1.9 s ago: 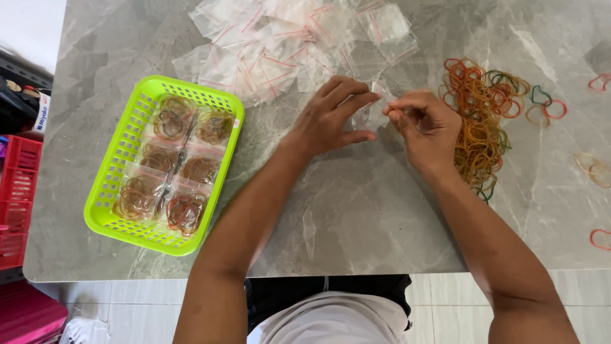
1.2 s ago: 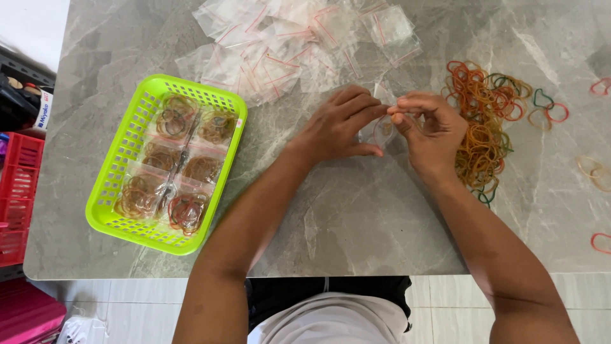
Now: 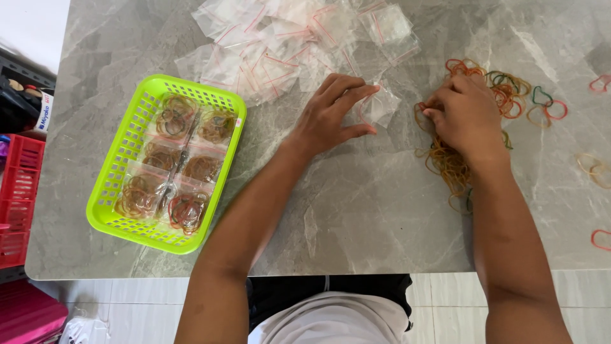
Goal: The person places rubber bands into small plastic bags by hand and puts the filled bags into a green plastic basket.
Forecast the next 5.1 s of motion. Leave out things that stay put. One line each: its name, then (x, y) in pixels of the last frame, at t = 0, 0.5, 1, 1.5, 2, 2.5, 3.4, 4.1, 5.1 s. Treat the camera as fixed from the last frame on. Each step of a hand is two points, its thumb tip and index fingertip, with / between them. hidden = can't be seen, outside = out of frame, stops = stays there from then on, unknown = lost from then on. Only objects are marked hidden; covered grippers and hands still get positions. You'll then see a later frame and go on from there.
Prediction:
red rubber band: hidden (426, 92) (390, 105) (372, 111) (363, 102) (361, 102) (360, 101) (362, 106) (368, 116)
tan rubber band: hidden hidden hidden hidden hidden hidden hidden (390, 105) (376, 117)
left hand: (378, 130)/(375, 88) (377, 129)/(374, 88) (381, 128)/(376, 86) (380, 130)/(376, 87) (378, 124)/(371, 81) (373, 125)/(368, 81) (375, 120)/(367, 77) (379, 128)/(372, 86) (384, 138)/(380, 98)
right hand: (426, 111)/(432, 103) (431, 95)/(430, 93) (408, 100)/(411, 97) (378, 112)/(383, 114) (406, 104)/(424, 86) (427, 108)/(433, 112) (419, 103)/(422, 104) (404, 106)/(402, 103) (380, 114)/(385, 113)

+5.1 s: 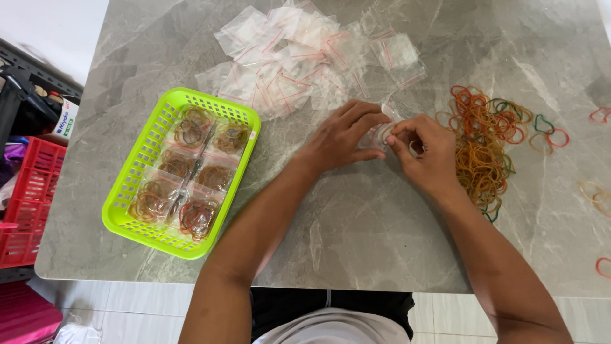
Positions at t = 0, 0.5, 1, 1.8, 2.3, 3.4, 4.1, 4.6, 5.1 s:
left hand: (392, 155)/(388, 118) (389, 148)/(387, 114) (387, 146)/(386, 118) (390, 150)/(390, 123) (384, 140)/(383, 111) (386, 149)/(386, 118) (387, 148)/(389, 118) (383, 155)/(394, 117) (385, 159)/(392, 122)
right hand: (388, 133)/(393, 132) (383, 143)/(382, 130) (372, 151)/(375, 132) (369, 157)/(378, 143) (378, 147)/(384, 126) (369, 154)/(375, 139) (373, 148)/(375, 128) (375, 150)/(375, 134) (380, 149)/(379, 137)

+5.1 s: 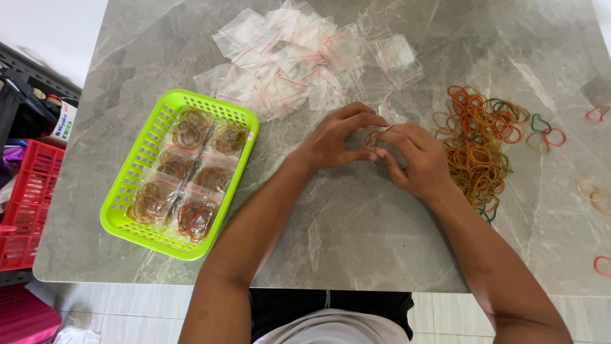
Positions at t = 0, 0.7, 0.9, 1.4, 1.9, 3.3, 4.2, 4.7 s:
tan rubber band: hidden hidden hidden hidden hidden (396, 122) (389, 131) (379, 136)
right hand: (378, 149)/(376, 137) (382, 144)/(381, 140) (379, 144)/(380, 140) (381, 145)/(380, 135) (421, 130)/(437, 104) (412, 121)/(412, 121) (403, 135)/(401, 136) (391, 138)/(388, 143)

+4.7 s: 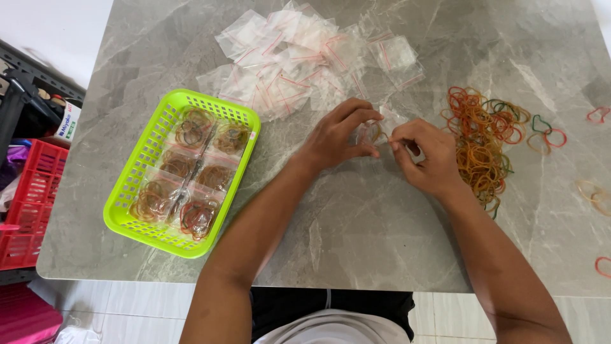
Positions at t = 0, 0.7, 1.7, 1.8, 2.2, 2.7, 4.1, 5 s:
right hand: (392, 137)/(389, 143) (393, 135)/(385, 138) (388, 141)/(387, 137) (384, 143)/(384, 143) (382, 147)/(376, 146) (386, 142)/(373, 140) (408, 140)/(386, 138) (416, 135)/(427, 124)

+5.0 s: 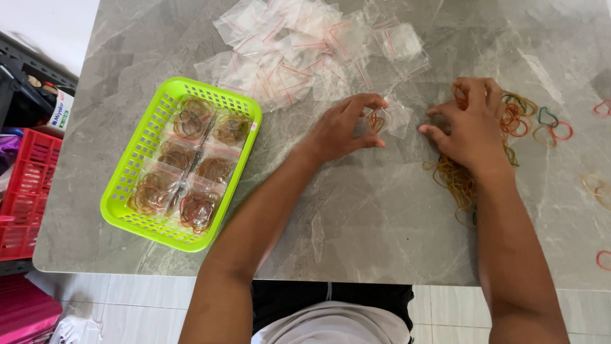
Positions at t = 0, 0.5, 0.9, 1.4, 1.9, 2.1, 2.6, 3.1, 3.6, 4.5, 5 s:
tan rubber band: hidden hidden (437, 107) (396, 125) (381, 132) (380, 133) (378, 124) (377, 123) (378, 123) hidden hidden
tan rubber band: hidden hidden hidden hidden hidden hidden hidden hidden (412, 107) (380, 129) hidden
right hand: (423, 126)/(434, 115) (430, 122)/(437, 120) (438, 106)/(437, 104) (410, 121)/(410, 121) (391, 127)/(389, 129) (396, 126)/(387, 132) (434, 111)/(437, 94) (445, 116)/(456, 109) (424, 105)/(425, 104) (393, 128)/(385, 130) (395, 135)/(375, 127)

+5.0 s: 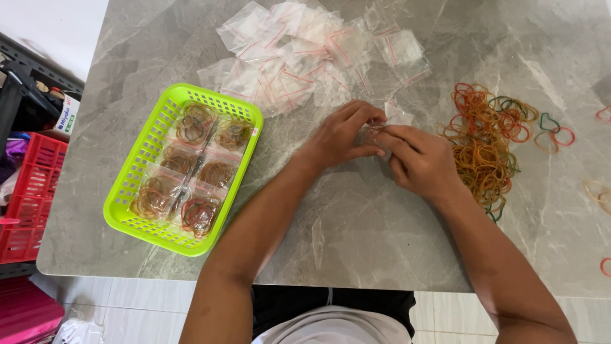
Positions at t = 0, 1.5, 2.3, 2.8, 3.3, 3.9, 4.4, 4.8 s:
right hand: (395, 141)/(374, 134) (387, 146)/(375, 127) (440, 125)/(448, 115) (449, 125)/(457, 119) (459, 121)/(455, 120) (445, 125)/(454, 122) (442, 128)/(446, 124) (446, 122)/(448, 121)

